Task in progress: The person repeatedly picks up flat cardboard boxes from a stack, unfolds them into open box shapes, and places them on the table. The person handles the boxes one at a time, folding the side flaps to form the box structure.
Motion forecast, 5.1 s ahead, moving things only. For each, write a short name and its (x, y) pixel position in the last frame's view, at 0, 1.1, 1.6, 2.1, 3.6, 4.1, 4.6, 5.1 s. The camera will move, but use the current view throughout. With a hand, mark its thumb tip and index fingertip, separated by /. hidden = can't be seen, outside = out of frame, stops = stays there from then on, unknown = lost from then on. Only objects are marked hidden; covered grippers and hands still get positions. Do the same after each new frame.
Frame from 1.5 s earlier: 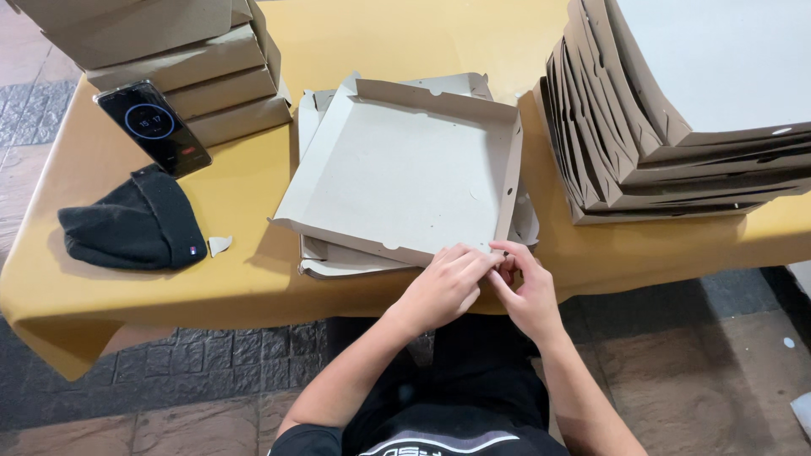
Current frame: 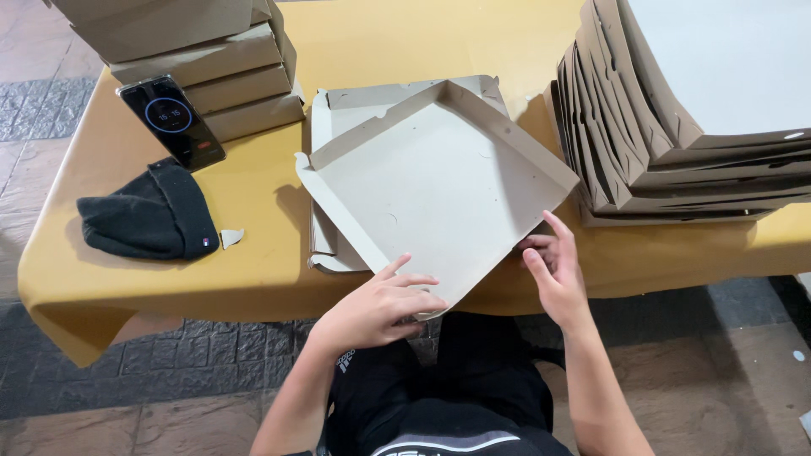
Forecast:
folded cardboard box tray: (433, 196) (440, 170) (442, 172) (462, 183) (452, 181) (451, 177) (429, 163) (459, 84)
left hand: (423, 328)/(442, 310) (493, 287)/(496, 279) (474, 272)/(482, 259) (373, 271)/(378, 267) (468, 305)/(467, 288) (468, 299)/(461, 285) (439, 289)/(436, 283) (442, 244)/(439, 241)
right hand: (530, 251)/(547, 213) (507, 280)/(546, 236) (516, 270)/(548, 233) (581, 247)/(590, 257) (483, 290)/(502, 296) (479, 287)/(480, 267) (512, 256)/(527, 218) (559, 247)/(579, 212)

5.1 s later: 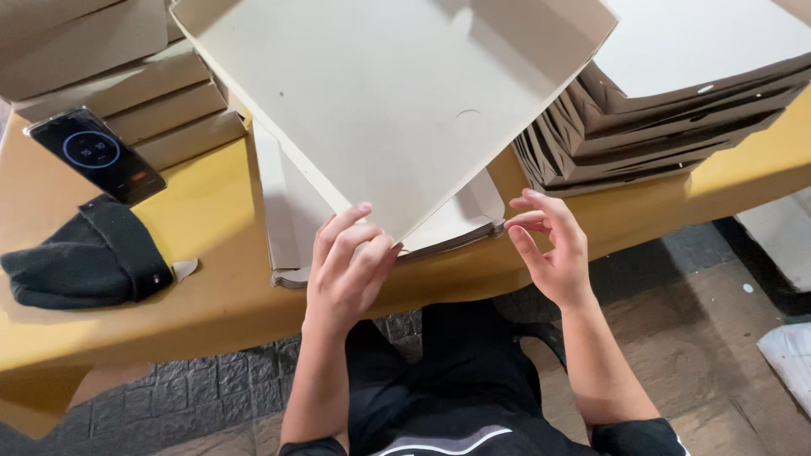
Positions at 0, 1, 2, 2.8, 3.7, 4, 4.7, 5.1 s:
folded cardboard box tray: (387, 82) (715, 17) (706, 14) (685, 13) (692, 7) (699, 7) (741, 3) (706, 6)
left hand: (398, 243)/(393, 240) (619, 78)/(631, 64) (640, 79)/(646, 58) (603, 71)/(600, 71) (629, 57)/(633, 47) (637, 50)/(643, 34) (643, 25)/(654, 2) (610, 42)/(620, 23)
right hand: (513, 227)/(526, 191) (628, 217)/(648, 191) (622, 215)/(641, 188) (787, 117)/outside outside outside outside outside

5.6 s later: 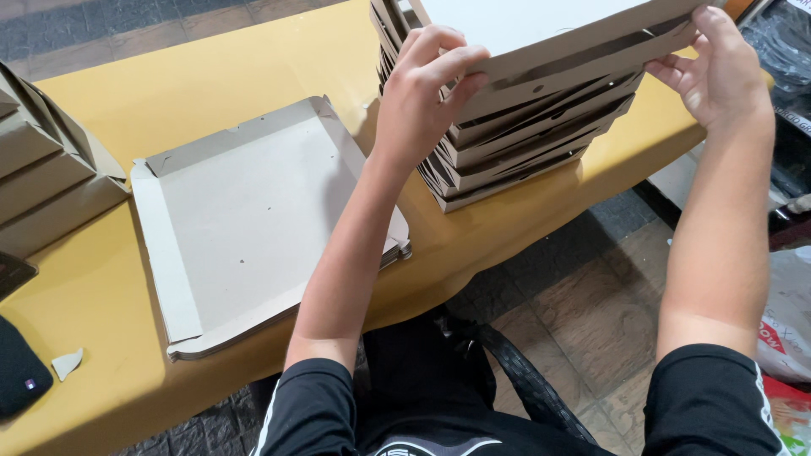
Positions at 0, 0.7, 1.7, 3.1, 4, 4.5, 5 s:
folded cardboard box tray: (551, 23) (534, 28) (532, 44) (516, 57) (545, 47) (558, 38) (556, 40)
stack of nested cardboard trays: (517, 114) (517, 114) (517, 114) (517, 114) (502, 96) (499, 86) (501, 94)
left hand: (483, 72)/(487, 58) (475, 78)/(480, 78) (477, 122)/(457, 122) (360, 272)/(356, 249) (365, 268)/(367, 255) (358, 278)/(359, 260) (443, 139)/(415, 120)
right hand: (699, 15)/(683, 6) (692, 23)/(678, 24) (685, 6)/(670, 2) (435, 219)/(424, 195) (458, 184)/(461, 156) (486, 170)/(488, 150) (522, 170)/(529, 154)

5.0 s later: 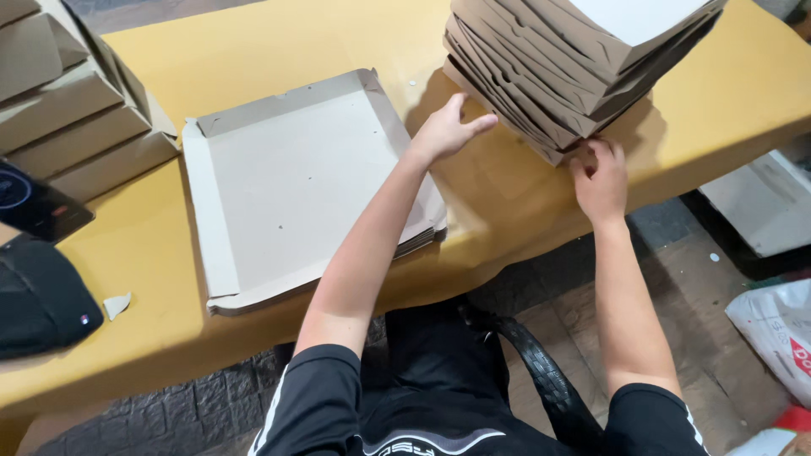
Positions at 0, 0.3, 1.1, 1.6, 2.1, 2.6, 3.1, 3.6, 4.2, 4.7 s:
folded cardboard box tray: (640, 18) (623, 7) outside outside outside outside hidden hidden hidden hidden
stack of nested cardboard trays: (570, 73) (582, 56) outside outside outside (575, 27) stops
folded cardboard box tray: (308, 187) (308, 187) (308, 187) (308, 187) (308, 187) (308, 187) (308, 187) (328, 175) stops
left hand: (498, 118)/(469, 97) (501, 67)/(474, 79) (628, 72)/(584, 69) (663, 93)/(639, 77) (656, 117)/(641, 94) (617, 174)/(609, 156) (461, 222)/(451, 200) (378, 257)/(378, 242) (371, 226)/(374, 221) (374, 228)/(381, 219)
right hand: (576, 159)/(587, 143) (578, 156)/(577, 146) (640, 142)/(672, 133) (686, 109)/(715, 111) (699, 89)/(736, 84) (667, 112)/(694, 89) (484, 165)/(489, 142) (469, 197)/(461, 187) (473, 178)/(465, 171) (444, 191)/(455, 173)

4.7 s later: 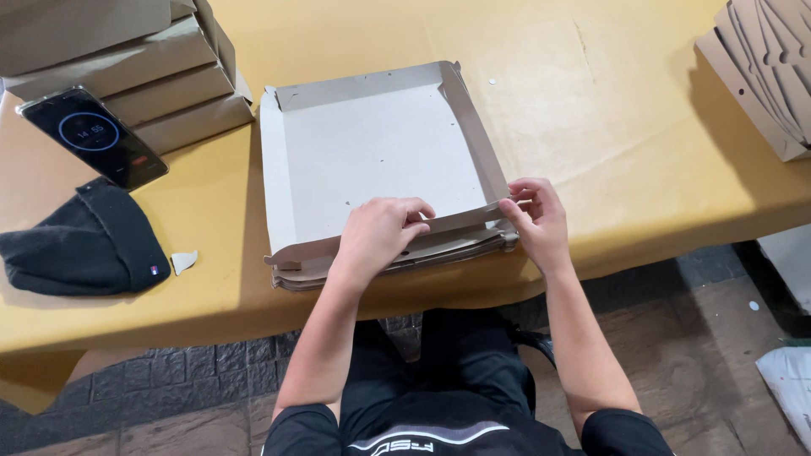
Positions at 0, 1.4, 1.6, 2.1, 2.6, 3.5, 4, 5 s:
folded cardboard box tray: (378, 165) (399, 186) (404, 183) (410, 169) (412, 164) (440, 171) (424, 173) (411, 166)
left hand: (424, 229)/(431, 220) (398, 316)/(406, 317) (426, 308)/(431, 306) (449, 285)/(454, 271) (441, 290)/(458, 266) (330, 261)/(335, 260) (368, 296)/(375, 300) (425, 288)/(436, 278)
right hand: (499, 202)/(513, 185) (532, 184)/(544, 154) (521, 195)/(529, 172) (476, 288)/(467, 286) (465, 279)/(458, 280) (543, 256)/(541, 250) (538, 217)/(540, 199) (444, 288)/(436, 284)

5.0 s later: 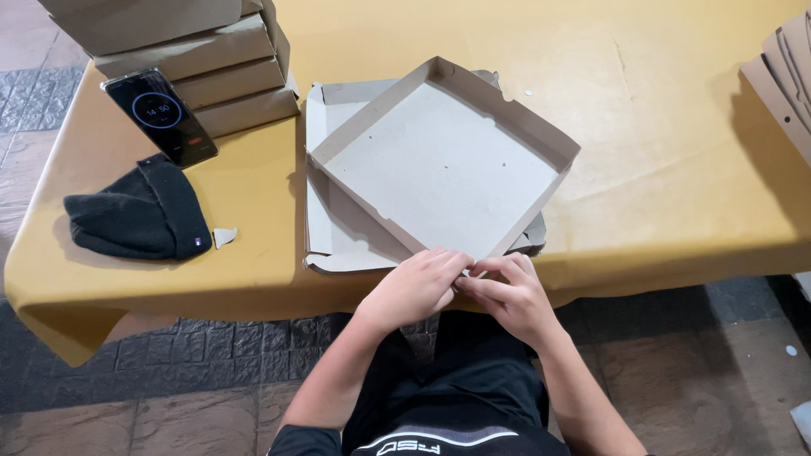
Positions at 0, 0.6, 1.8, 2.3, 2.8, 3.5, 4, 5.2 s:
folded cardboard box tray: (445, 167) (449, 168) (459, 177) (455, 161) (456, 158) (475, 167) (560, 171) (660, 141)
left hand: (449, 285)/(461, 276) (432, 275)/(440, 266) (413, 285)/(429, 293) (455, 277)/(467, 266) (458, 280)/(467, 272) (441, 260)/(446, 241) (481, 252)/(475, 249) (589, 223)/(604, 219)
right hand: (468, 286)/(461, 280) (469, 294)/(474, 274) (547, 237)/(562, 207) (479, 280)/(470, 276) (467, 271)/(465, 265) (544, 260)/(551, 259) (667, 249)/(678, 240) (645, 255)/(661, 236)

